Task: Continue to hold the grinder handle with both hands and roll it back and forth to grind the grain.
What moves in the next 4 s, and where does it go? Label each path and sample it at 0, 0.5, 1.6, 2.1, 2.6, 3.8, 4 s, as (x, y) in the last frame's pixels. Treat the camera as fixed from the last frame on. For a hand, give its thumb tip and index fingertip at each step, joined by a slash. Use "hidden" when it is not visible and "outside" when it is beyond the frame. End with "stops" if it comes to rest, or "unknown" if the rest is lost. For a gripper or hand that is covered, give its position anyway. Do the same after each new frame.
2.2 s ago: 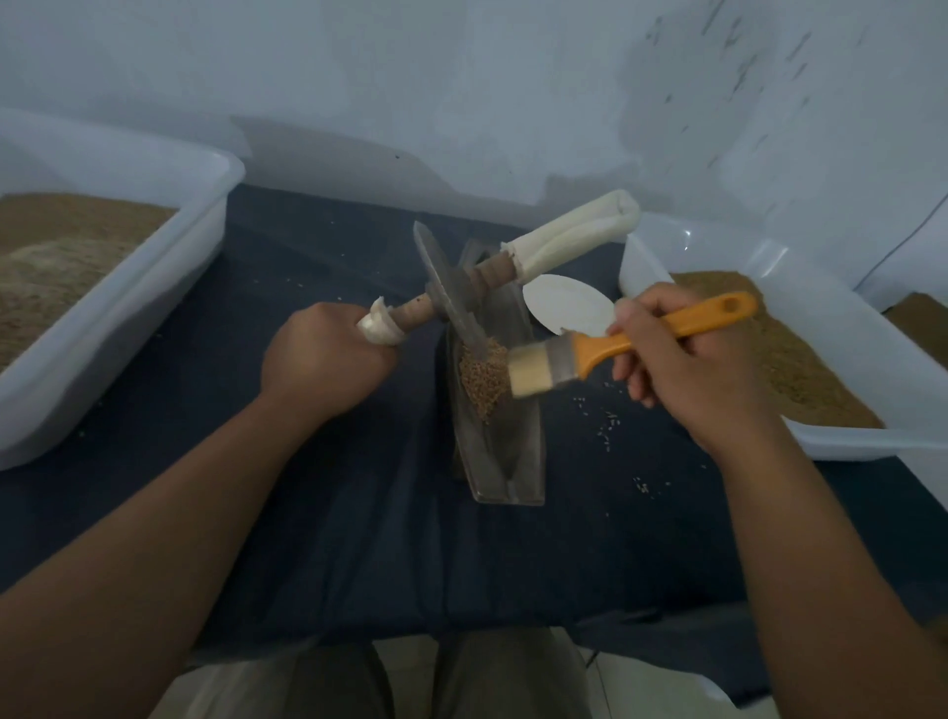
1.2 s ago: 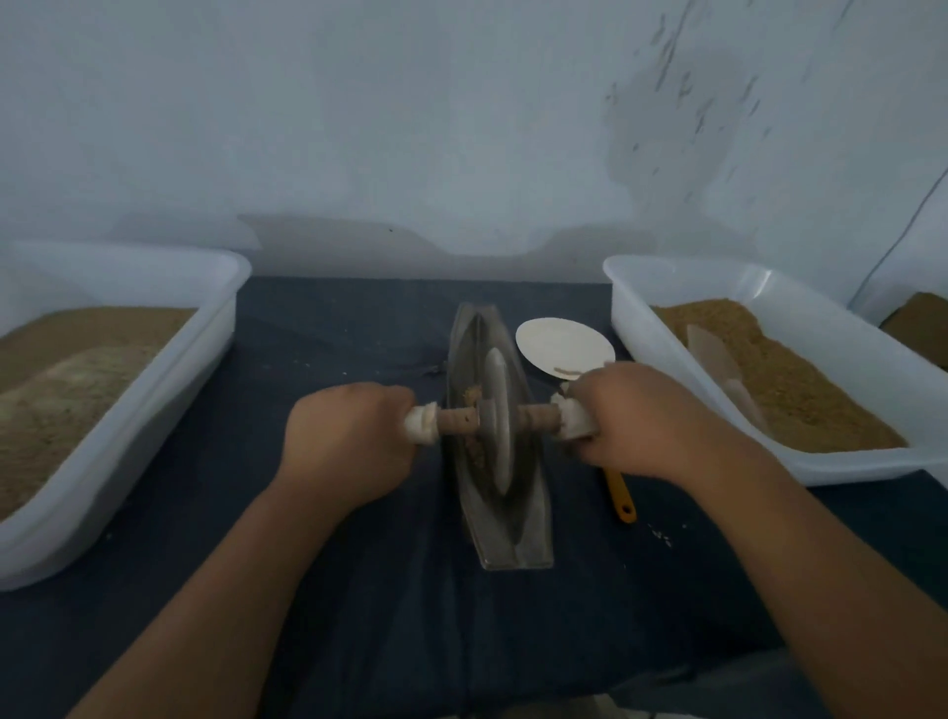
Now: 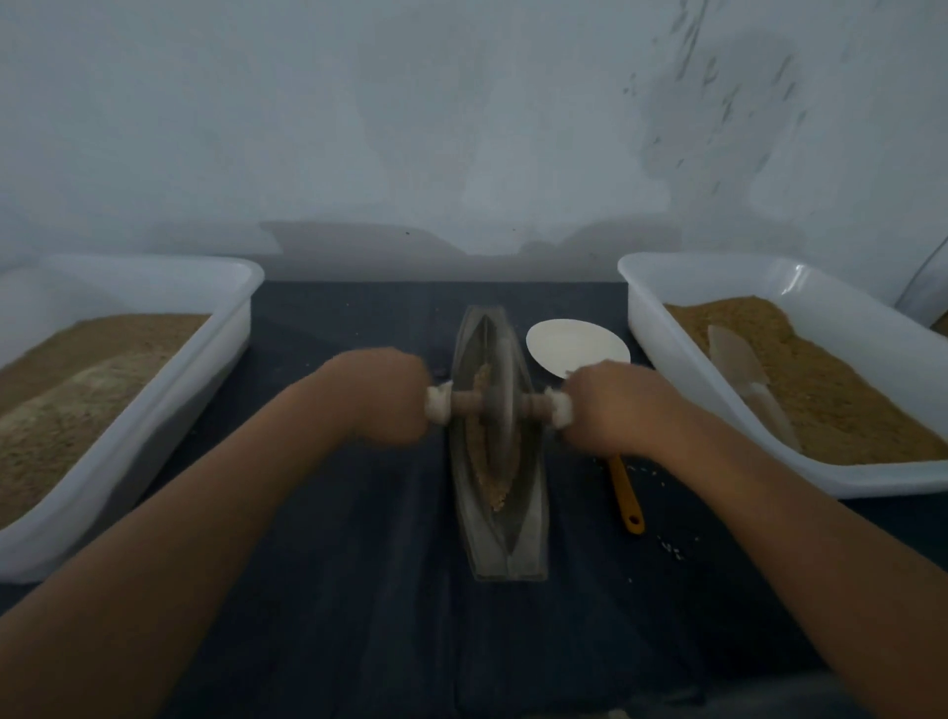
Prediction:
metal grinding wheel with wooden handle: (502, 403) (497, 380) (495, 369) (489, 359) (496, 369) (488, 363) (498, 430)
left hand: (415, 419)/(397, 413) (424, 398)/(409, 394) (429, 386)/(411, 385) (428, 371)/(408, 373) (433, 378)/(403, 374) (422, 376)/(399, 378) (399, 453)/(378, 451)
right hand: (557, 425)/(579, 428) (546, 375)/(563, 391) (547, 370)/(568, 381) (544, 358)/(564, 372) (548, 369)/(568, 386) (548, 355)/(569, 369) (575, 451)/(596, 451)

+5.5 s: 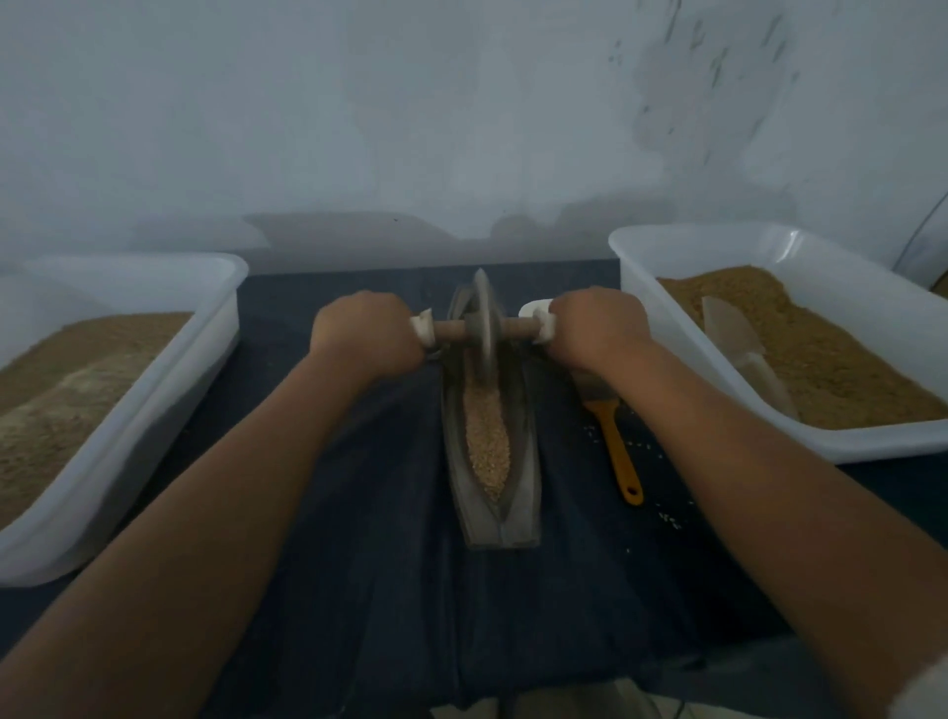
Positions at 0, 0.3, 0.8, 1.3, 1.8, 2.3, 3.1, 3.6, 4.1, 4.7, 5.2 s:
metal grinding wheel with wooden handle: (483, 328) (486, 418) (487, 409) (493, 356) (477, 340) (484, 333) (494, 363) (484, 339) (485, 326) (480, 364) (491, 423)
left hand: (424, 345)/(393, 345) (385, 460)/(362, 456) (387, 453)/(363, 451) (418, 370)/(392, 362) (430, 356)/(397, 361) (431, 351)/(394, 352) (417, 378)/(397, 371) (431, 363)/(399, 362) (436, 347)/(399, 349) (410, 389)/(385, 392) (403, 448)/(372, 450)
right hand: (544, 336)/(564, 338) (576, 424)/(599, 426) (570, 420)/(589, 418) (544, 366)/(570, 378) (549, 345)/(564, 348) (548, 336)/(566, 343) (555, 387)/(574, 390) (543, 345)/(565, 349) (540, 336)/(561, 340) (542, 364)/(564, 366) (555, 429)/(590, 435)

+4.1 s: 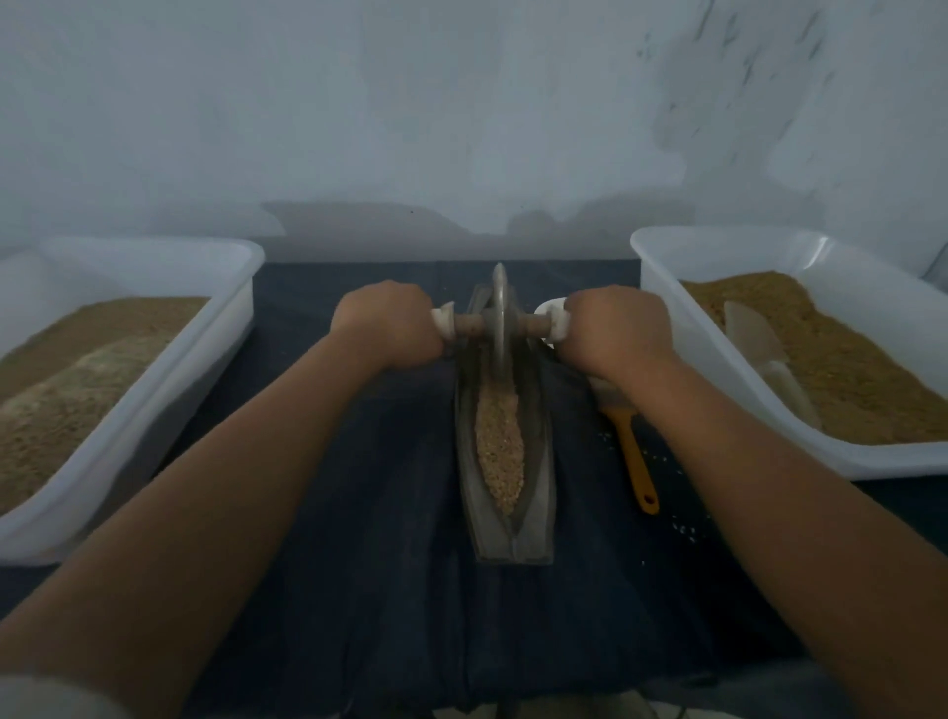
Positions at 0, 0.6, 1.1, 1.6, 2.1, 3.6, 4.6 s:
metal grinding wheel with wooden handle: (501, 323) (494, 361) (504, 422) (511, 445) (496, 435) (507, 359) (504, 415)
left hand: (449, 342)/(412, 343) (422, 385)/(397, 386) (413, 444)/(382, 445) (403, 455)/(376, 455) (406, 451)/(378, 460) (424, 367)/(398, 370) (411, 424)/(372, 437)
right hand: (556, 336)/(578, 341) (558, 364)/(580, 367) (569, 431)/(605, 439) (578, 453)/(616, 461) (578, 436)/(611, 446) (572, 363)/(602, 375) (600, 428)/(628, 436)

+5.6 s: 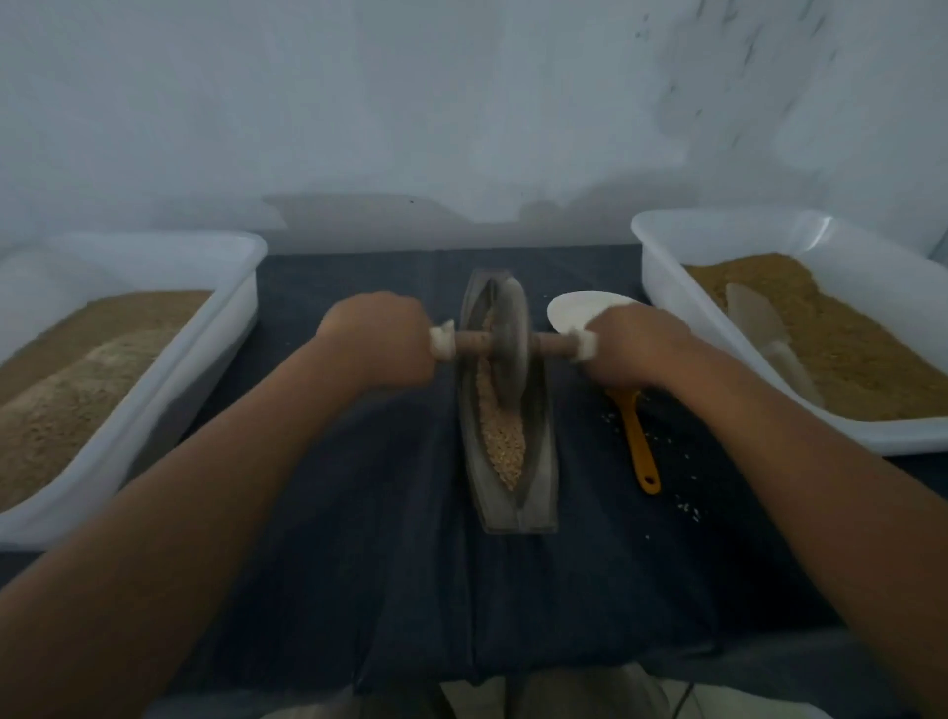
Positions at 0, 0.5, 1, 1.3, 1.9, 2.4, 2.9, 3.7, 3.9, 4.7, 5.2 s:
metal grinding wheel with wooden handle: (510, 342) (498, 320) (493, 322) (511, 383) (509, 391) (491, 343) (504, 331) (509, 385) (503, 397) (498, 324) (501, 371)
left hand: (426, 359)/(401, 353) (432, 337)/(405, 340) (430, 339)/(402, 346) (410, 416)/(386, 404) (400, 417)/(382, 413) (420, 370)/(402, 375) (435, 340)/(406, 342) (411, 404)/(389, 403) (410, 415)/(383, 414) (428, 342)/(403, 345) (422, 387)/(392, 397)
right hand: (582, 359)/(601, 363) (569, 324)/(592, 332) (571, 332)/(592, 334) (598, 413)/(616, 416) (601, 431)/(615, 427) (563, 344)/(584, 346) (569, 338)/(590, 349) (579, 395)/(608, 406) (585, 416)/(613, 418) (568, 333)/(588, 336) (569, 364)/(605, 379)

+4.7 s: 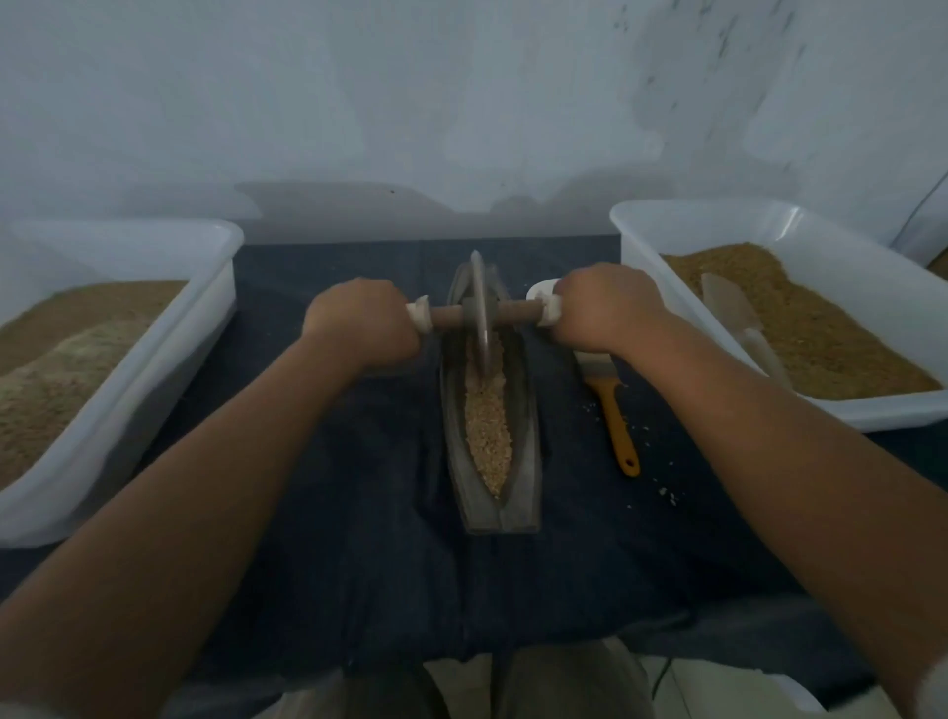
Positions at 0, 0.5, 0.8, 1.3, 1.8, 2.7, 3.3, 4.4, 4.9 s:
metal grinding wheel with wooden handle: (480, 313) (484, 358) (483, 356) (482, 323) (485, 319) (492, 399) (482, 396) (498, 411) (500, 384)
left hand: (411, 331)/(386, 334) (406, 376)/(375, 386) (400, 380)/(377, 383) (409, 345)/(387, 351) (412, 331)/(384, 337) (392, 422)/(358, 426) (381, 436)/(357, 438) (389, 432)/(357, 434) (396, 402)/(372, 400)
right hand: (549, 322)/(568, 324) (550, 351)/(585, 365) (565, 360)/(587, 367) (552, 331)/(571, 331) (553, 325)/(574, 332) (581, 416)/(605, 416) (566, 397)/(602, 402) (588, 424)/(614, 424) (579, 402)/(599, 406)

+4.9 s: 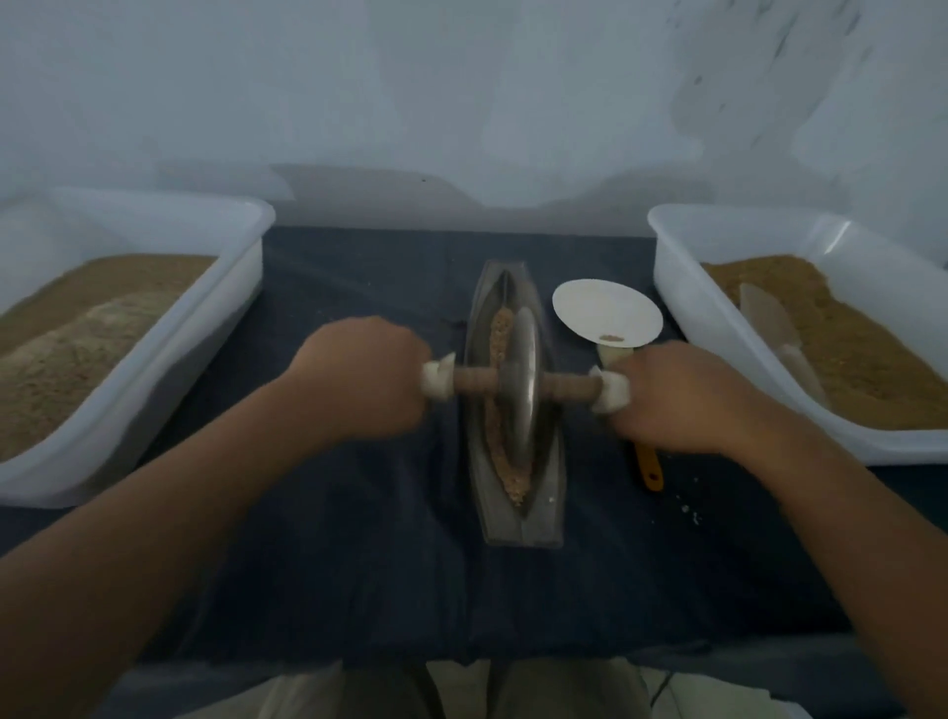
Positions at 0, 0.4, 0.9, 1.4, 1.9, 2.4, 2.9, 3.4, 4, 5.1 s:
metal grinding wheel with wooden handle: (523, 383) (518, 326) (506, 332) (512, 377) (506, 405) (509, 391) (507, 334) (516, 306) (520, 305) (508, 307)
left hand: (415, 393)/(391, 389) (434, 331)/(414, 334) (423, 345)/(399, 349) (417, 386)/(388, 391) (405, 420)/(371, 424) (401, 412)/(375, 409) (420, 360)/(397, 355) (446, 318)/(414, 310) (441, 310)/(421, 302) (431, 323)/(407, 319)
right hand: (604, 408)/(624, 414) (585, 331)/(611, 346) (589, 341)/(609, 349) (581, 381)/(622, 399) (590, 401)/(638, 417) (597, 404)/(629, 412) (588, 341)/(605, 350) (575, 323)/(597, 329) stops

